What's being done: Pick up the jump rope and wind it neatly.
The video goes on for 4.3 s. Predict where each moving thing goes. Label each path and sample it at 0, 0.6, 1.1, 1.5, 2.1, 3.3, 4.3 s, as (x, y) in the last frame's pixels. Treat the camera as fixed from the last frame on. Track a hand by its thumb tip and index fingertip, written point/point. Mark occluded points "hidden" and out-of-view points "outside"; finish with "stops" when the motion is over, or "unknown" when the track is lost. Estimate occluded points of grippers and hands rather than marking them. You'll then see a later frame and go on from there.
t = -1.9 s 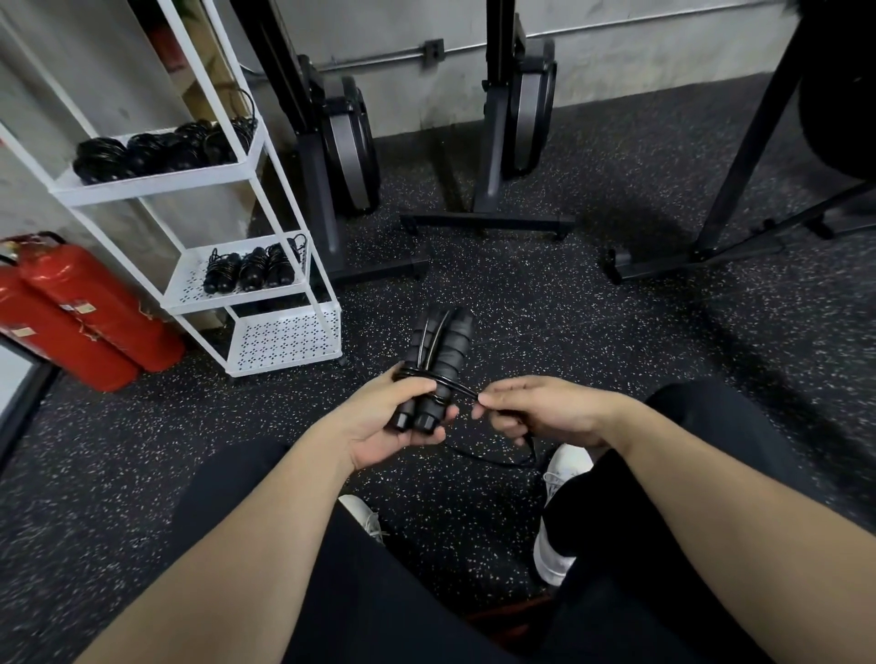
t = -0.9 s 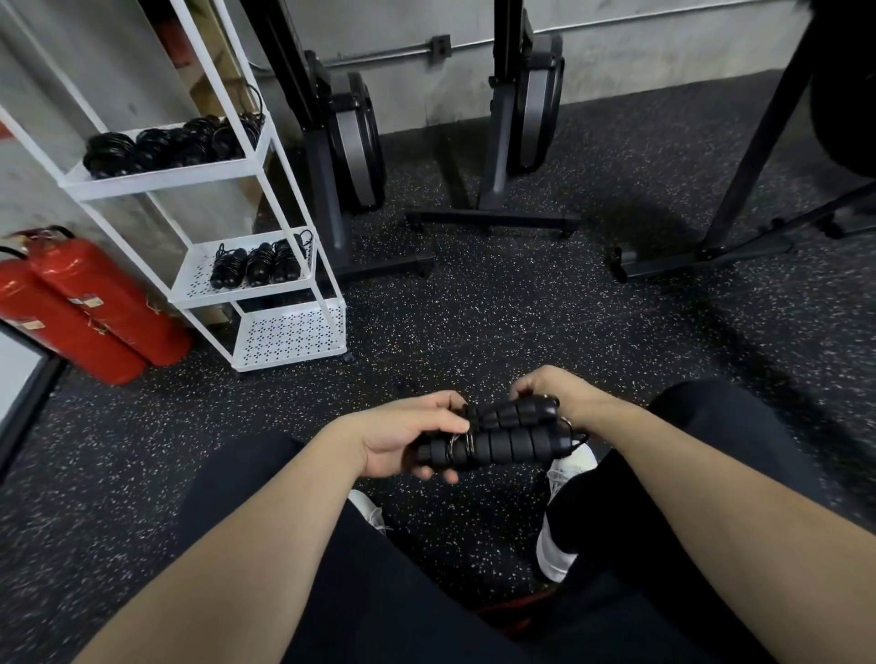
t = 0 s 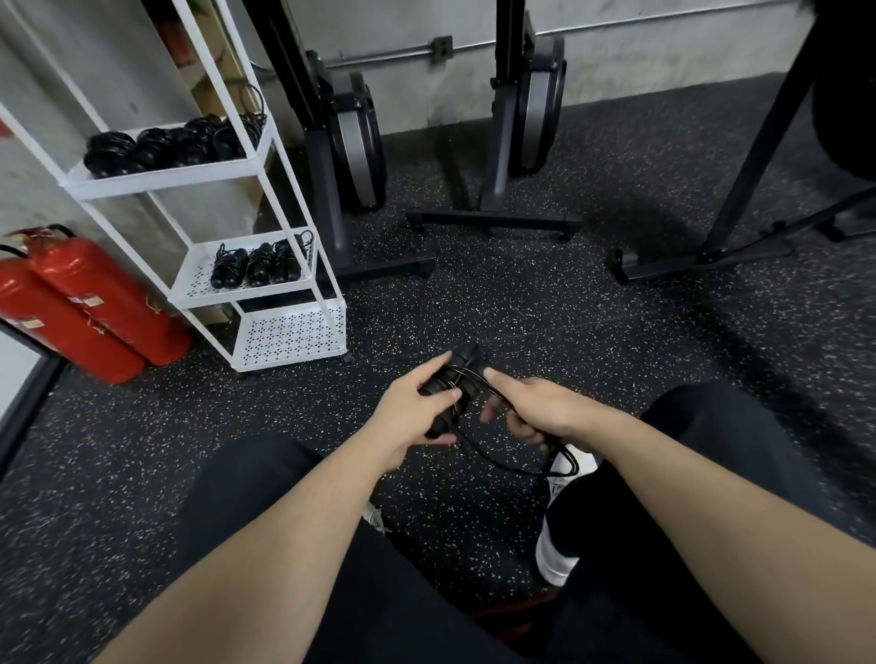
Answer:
black jump rope with foam handles: (452, 392) (429, 340) (466, 369) (488, 449) (467, 442) (432, 346) (487, 452)
left hand: (459, 391)/(454, 350) (414, 340)/(429, 344) (434, 368)/(440, 371) (466, 446)/(466, 428) (464, 466)/(470, 421) (411, 341)/(436, 358) (471, 436)/(479, 430)
right hand: (485, 372)/(484, 421) (492, 369)/(481, 398) (486, 387)/(500, 397) (492, 415)/(510, 413) (489, 423)/(477, 426) (495, 372)/(469, 379) (485, 412)/(496, 416)

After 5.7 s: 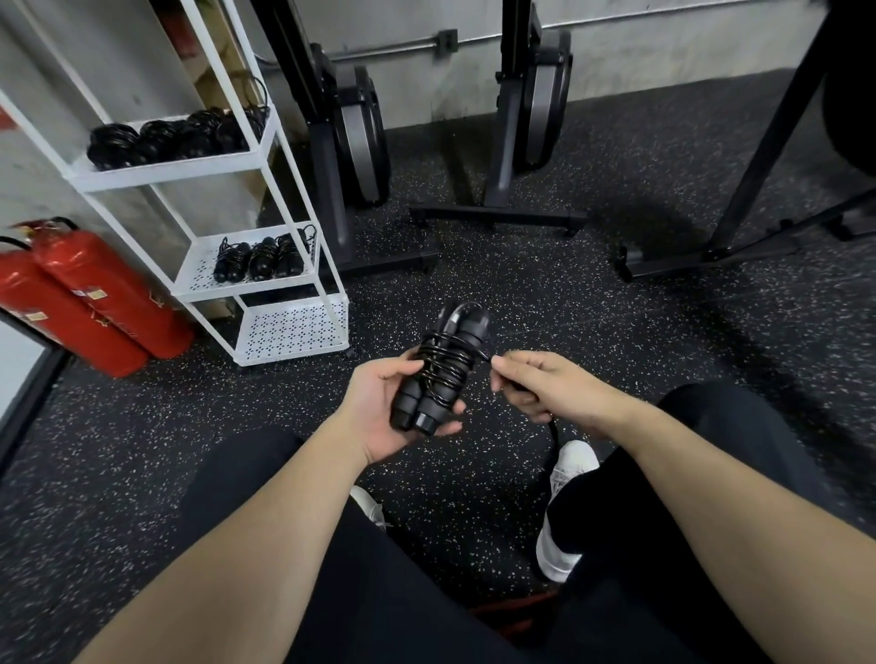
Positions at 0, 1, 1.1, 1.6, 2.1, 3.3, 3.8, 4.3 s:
black jump rope with foam handles: (442, 370) (478, 444) (480, 456) (462, 445) (428, 403) (441, 419) (455, 475) (439, 424)
left hand: (429, 371)/(456, 353) (487, 426)/(491, 394) (497, 448)/(494, 398) (485, 430)/(473, 428) (435, 376)/(440, 388) (449, 373)/(480, 397) (511, 460)/(497, 432) (466, 395)/(456, 394)
right hand: (491, 361)/(494, 392) (499, 409)/(509, 409) (488, 409)/(501, 404) (473, 403)/(482, 403) (483, 369)/(481, 401) (491, 384)/(507, 406) (466, 396)/(479, 399) (479, 386)/(459, 378)

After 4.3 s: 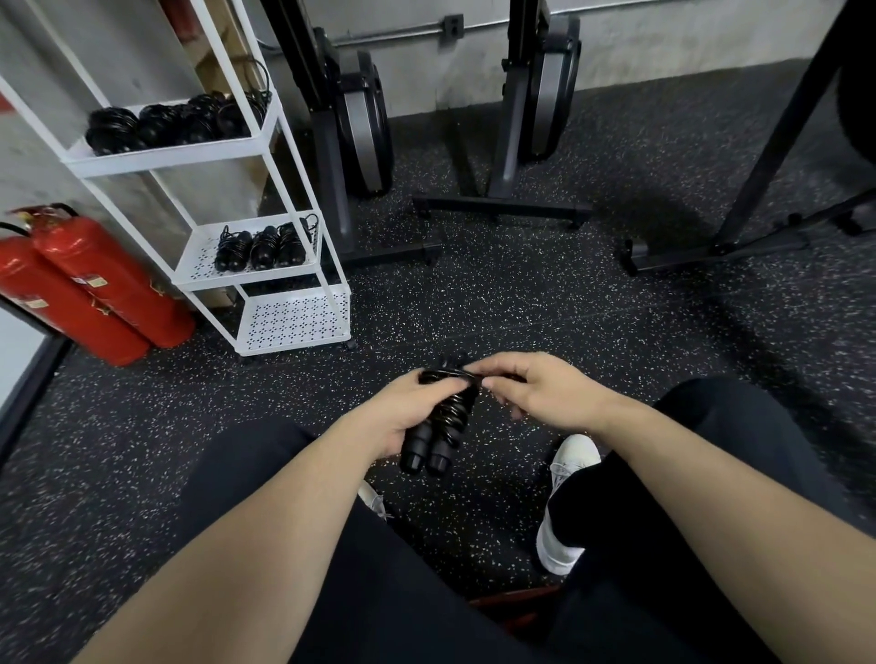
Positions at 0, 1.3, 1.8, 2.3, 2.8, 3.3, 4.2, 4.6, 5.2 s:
black jump rope with foam handles: (442, 418) (470, 389) (443, 398) (454, 400) (447, 418) (439, 445) (451, 429) (454, 435) (457, 438)
left hand: (470, 388)/(460, 387) (496, 388)/(482, 355) (462, 358)/(451, 350) (439, 342)/(451, 352) (466, 373)/(468, 367) (463, 395)/(474, 401) (456, 377)/(466, 393) (460, 392)/(476, 386) (460, 400)/(482, 387)
right hand: (484, 380)/(463, 371) (523, 344)/(505, 351) (515, 326)/(501, 312) (492, 351)/(495, 357) (491, 383)/(499, 389) (476, 414)/(499, 430) (480, 389)/(496, 399) (484, 395)/(489, 401) (478, 391)/(483, 389)

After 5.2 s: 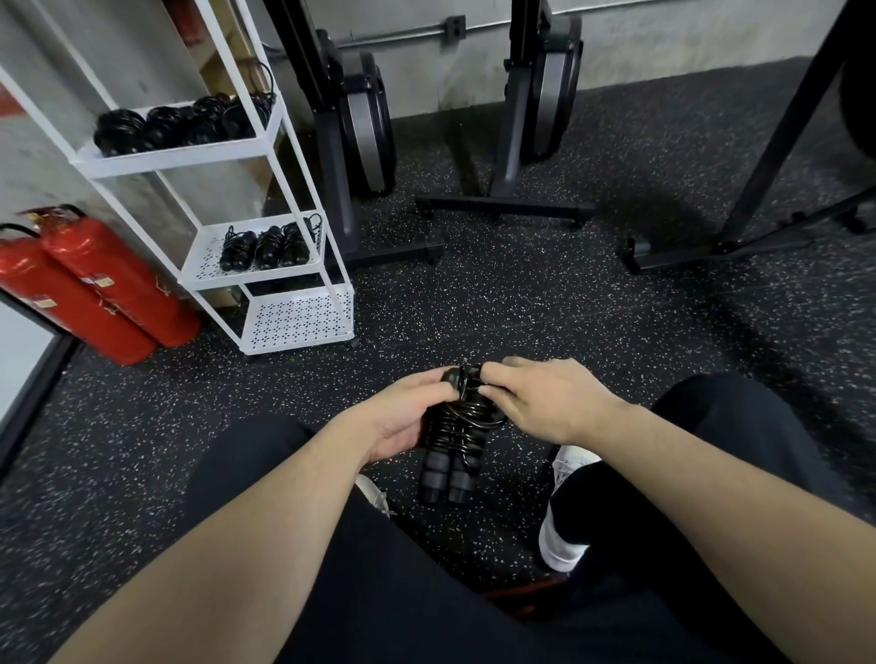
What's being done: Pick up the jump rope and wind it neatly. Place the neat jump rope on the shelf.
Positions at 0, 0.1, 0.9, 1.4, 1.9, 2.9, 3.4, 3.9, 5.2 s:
black jump rope with foam handles: (458, 433) (461, 430) (462, 449) (457, 452) (463, 446) (469, 439) (462, 442) (453, 404) (271, 264)
left hand: (462, 395)/(483, 382) (462, 393)/(483, 377) (475, 409)/(495, 381) (483, 398)/(510, 379) (479, 376)/(504, 375) (538, 415)/(478, 316) (509, 428)/(496, 415) (478, 360)/(472, 364) (287, 263)/(275, 261)
right hand: (480, 386)/(484, 384) (483, 383)/(487, 381) (487, 394)/(505, 400) (485, 399)/(516, 413) (484, 394)/(528, 405) (484, 374)/(482, 375) (483, 335)/(477, 335) (473, 333)/(475, 327) (299, 236)/(288, 238)

